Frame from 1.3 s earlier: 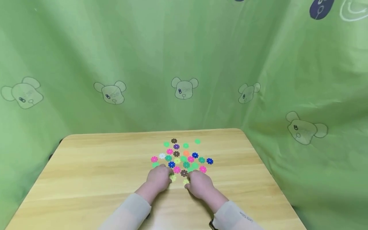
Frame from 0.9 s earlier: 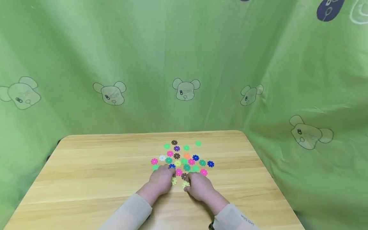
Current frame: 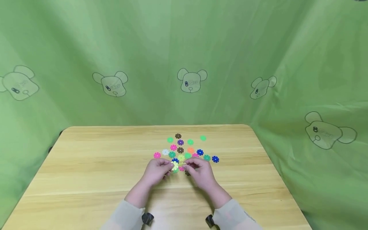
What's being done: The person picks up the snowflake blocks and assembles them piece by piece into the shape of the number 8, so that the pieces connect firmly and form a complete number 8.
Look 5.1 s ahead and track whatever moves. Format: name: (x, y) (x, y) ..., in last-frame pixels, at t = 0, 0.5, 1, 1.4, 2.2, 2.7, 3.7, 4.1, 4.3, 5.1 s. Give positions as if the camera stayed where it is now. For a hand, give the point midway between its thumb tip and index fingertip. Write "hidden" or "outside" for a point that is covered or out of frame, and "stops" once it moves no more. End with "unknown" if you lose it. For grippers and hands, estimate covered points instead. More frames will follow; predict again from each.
yellow snowflake block: (175, 166) (174, 168) (169, 163) (168, 164) (166, 164) (165, 162) (167, 165) (167, 168) (166, 170) (165, 177)
yellow snowflake block: (182, 164) (180, 167) (174, 163) (174, 165) (171, 163) (170, 161) (172, 165) (173, 166) (172, 167) (168, 170)
brown snowflake block: (188, 172) (188, 172) (188, 172) (188, 172) (189, 173) (189, 176) (178, 164) (178, 163) (177, 167) (170, 164)
left hand: (182, 165) (182, 166) (178, 163) (177, 162) (175, 163) (174, 161) (175, 164) (178, 160) (184, 164) (177, 163)
right hand: (192, 164) (189, 166) (196, 162) (196, 172) (198, 174) (197, 175) (190, 163) (189, 162) (187, 164) (199, 165)

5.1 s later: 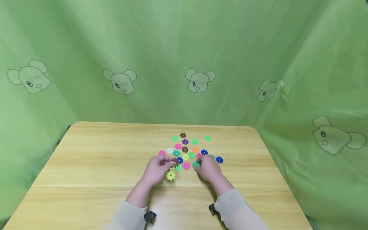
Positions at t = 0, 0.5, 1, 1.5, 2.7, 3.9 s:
teal snowflake block: (196, 165) (184, 161) (182, 164) (182, 166) (180, 167) (176, 161)
right hand: (204, 165) (195, 160) (193, 164) (193, 166) (191, 166) (210, 165)

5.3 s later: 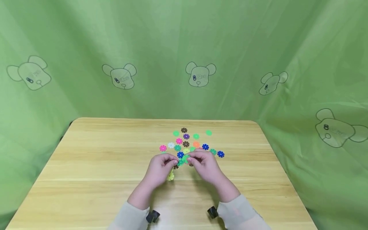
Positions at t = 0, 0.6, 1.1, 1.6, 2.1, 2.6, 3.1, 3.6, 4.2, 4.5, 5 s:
yellow snowflake block: (171, 176) (180, 180) (182, 179) (179, 183) (173, 188) (173, 190) (184, 178) (180, 179) (170, 181) (169, 184) (176, 177)
yellow snowflake block: hidden (177, 174) (178, 173) (176, 176) (171, 181) (171, 183) (179, 175) (176, 176) hidden hidden hidden
brown snowflake block: (175, 166) (175, 168) (173, 167) (173, 169) (171, 173) (170, 175) (173, 170) (171, 170) hidden hidden hidden
teal snowflake block: (181, 162) hidden hidden hidden (173, 168) (172, 169) (172, 164) (171, 165) hidden hidden hidden
light green snowflake block: (186, 158) (179, 156) (176, 154) (177, 156) (175, 160) (173, 159) (171, 159) (171, 161) (173, 163) stops
pink snowflake block: (187, 161) (187, 161) (188, 162) (184, 153) (182, 157) (180, 157) (173, 151) (173, 154) (177, 158) (178, 160) (174, 159)
light green snowflake block: (180, 163) (180, 163) (180, 163) (180, 163) (180, 163) (180, 163) (180, 162) (181, 161) (184, 155) stops
left hand: (187, 160) (185, 156) (182, 154) (184, 156) (185, 159) (187, 157) (180, 153) (180, 154) (184, 158) (185, 159) (189, 157)
right hand: (196, 157) (197, 154) (196, 162) (196, 152) (192, 156) (191, 157) (190, 162) (190, 160) (195, 153) (195, 155) (193, 155)

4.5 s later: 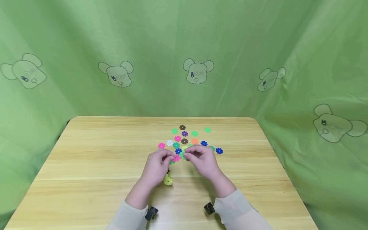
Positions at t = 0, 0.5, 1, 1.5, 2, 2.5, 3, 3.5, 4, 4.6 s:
yellow snowflake block: (168, 181) (175, 175) (187, 174) (187, 175) (189, 184) (185, 194) (190, 183) (193, 180) (183, 178) (182, 179)
yellow snowflake block: hidden hidden (181, 174) (182, 174) (183, 181) (179, 190) (184, 181) (186, 179) (179, 177) (177, 177)
brown snowflake block: hidden hidden (175, 172) (176, 173) (177, 178) (173, 184) (178, 178) (179, 176) (173, 174) (171, 174)
light green snowflake block: (172, 162) (171, 162) (169, 162) (170, 164) (171, 166) (171, 170) (171, 167) stops
light green snowflake block: (183, 155) (181, 154) (171, 149) (173, 148) (175, 152) (177, 156) (173, 153) hidden hidden hidden
orange snowflake block: hidden hidden (207, 169) (203, 165) (187, 151) (183, 154) (176, 150) (176, 150) (181, 154) (180, 153)
pink snowflake block: (209, 160) (209, 160) (209, 160) (209, 160) (209, 160) (209, 160) (209, 160) (206, 162) (190, 151) (190, 150)
left hand: (184, 156) (188, 155) (178, 150) (179, 151) (181, 152) (185, 156) (180, 152) (181, 151) stops
right hand: (193, 153) (191, 153) (214, 163) (211, 165) (196, 151) (193, 153) (208, 148) (213, 161) (200, 150) (200, 149)

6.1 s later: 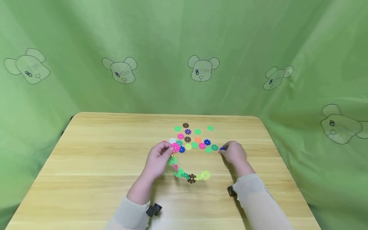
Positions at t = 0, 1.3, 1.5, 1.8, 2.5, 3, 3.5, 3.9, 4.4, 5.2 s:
yellow snowflake block: (206, 175) (204, 194) (204, 192) (211, 179) (211, 173) (205, 178) (202, 183) (205, 187) (210, 150) (210, 164)
yellow snowflake block: (200, 177) (197, 194) (196, 193) (205, 183) (205, 177) (199, 180) (196, 184) (198, 188) (209, 158) (208, 170)
brown snowflake block: (191, 178) (189, 193) (188, 191) (198, 185) (199, 180) (193, 181) (189, 185) (191, 188) (206, 163) (203, 174)
teal snowflake block: (186, 176) (183, 187) (183, 187) (191, 184) (193, 178) (187, 179) (184, 183) (186, 185) (200, 166) (197, 176)
light green snowflake block: (180, 173) (177, 182) (178, 181) (185, 182) (187, 178) (183, 177) (179, 180) (180, 181) (195, 170) (190, 178)
pink snowflake block: (175, 167) (175, 174) (176, 174) (180, 177) (181, 174) (178, 173) (175, 176) (176, 176) (188, 169) (183, 176)
light green snowflake block: (173, 161) (176, 166) (176, 166) (176, 170) (176, 169) (174, 168) (173, 169) (174, 170) (181, 169) (177, 174)
orange snowflake block: (173, 155) (178, 160) (178, 160) (177, 163) (175, 164) hidden hidden hidden (177, 165) (173, 169)
pink snowflake block: (175, 148) (182, 153) (182, 153) (178, 158) (175, 159) (177, 159) (176, 160) (177, 159) (172, 160) (170, 162)
blue snowflake block: (223, 149) (186, 152) (186, 152) (182, 150) (180, 151) (181, 152) (181, 153) (182, 154) (171, 154) (172, 156)
light green snowflake block: (209, 149) hidden hidden hidden (202, 151) (191, 150) (188, 150) (187, 150) (173, 147) (174, 148)
teal snowflake block: (214, 148) hidden hidden hidden hidden hidden hidden hidden hidden (206, 142)
left hand: (182, 148) (188, 152) (191, 152) (189, 152) (185, 152) (188, 153) (188, 153) (189, 152) (181, 149) (182, 149)
right hand: (230, 149) (198, 151) (198, 153) (206, 144) (213, 150) (202, 148) (199, 149) (198, 149) (218, 135) (216, 142)

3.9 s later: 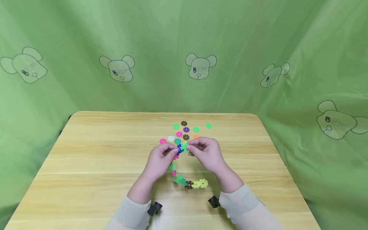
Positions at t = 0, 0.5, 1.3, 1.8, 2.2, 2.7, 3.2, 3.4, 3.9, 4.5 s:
yellow snowflake block: (203, 183) (208, 148) (209, 161) (210, 175) (208, 183) (213, 159) (213, 149) (212, 165) (205, 168) (205, 172)
yellow snowflake block: (196, 185) (207, 155) (206, 167) (206, 179) (203, 189) (212, 166) (213, 157) (209, 170) (201, 172) (199, 176)
brown snowflake block: (189, 185) (204, 160) (201, 171) (200, 183) (196, 192) (208, 173) (213, 163) (205, 174) (196, 174) (193, 179)
teal snowflake block: (184, 182) (199, 164) (195, 173) (193, 184) (189, 191) (202, 176) (207, 167) (198, 176) (190, 175) (187, 179)
light green snowflake block: (178, 178) (193, 167) (189, 175) (187, 183) (182, 190) (196, 178) (203, 169) (193, 177) (185, 176) (182, 179)
pink snowflake block: (174, 173) (186, 167) (182, 174) (180, 181) (176, 186) (189, 178) (195, 171) (186, 176) (180, 174) (176, 177)
light green snowflake block: (173, 167) (180, 167) (175, 172) (174, 176) (170, 180) (182, 177) (189, 171) (180, 175) (174, 172) (171, 174)
orange snowflake block: hidden (175, 163) (172, 166) (172, 170) (169, 172) (177, 172) (182, 169) (175, 171) (172, 169) (169, 170)
pink snowflake block: (175, 157) (170, 158) (169, 160) (172, 163) (170, 165) (173, 165) (177, 165) (172, 165) stops
blue snowflake block: (180, 151) (169, 151) (170, 153) (173, 156) (172, 158) (172, 158) (174, 159) (172, 159) hidden hidden
light green snowflake block: (185, 148) (171, 145) (172, 146) (177, 149) (177, 152) (175, 152) (174, 153) (174, 154) hidden hidden
teal snowflake block: hidden hidden (205, 140) (183, 147) (181, 150) (176, 148) (172, 149) (175, 150) (180, 151) (180, 152)
pink snowflake block: (200, 143) (200, 143) (200, 143) (200, 143) (200, 143) (200, 143) (201, 145) (200, 151) (188, 147) (188, 148)
left hand: (187, 150) (179, 147) (180, 146) (184, 150) (184, 151) (182, 150) (182, 148) (183, 149) stops
right hand: (196, 146) (216, 133) (214, 140) (195, 146) (193, 149) (213, 135) (207, 144) (208, 149) (198, 144) (198, 146)

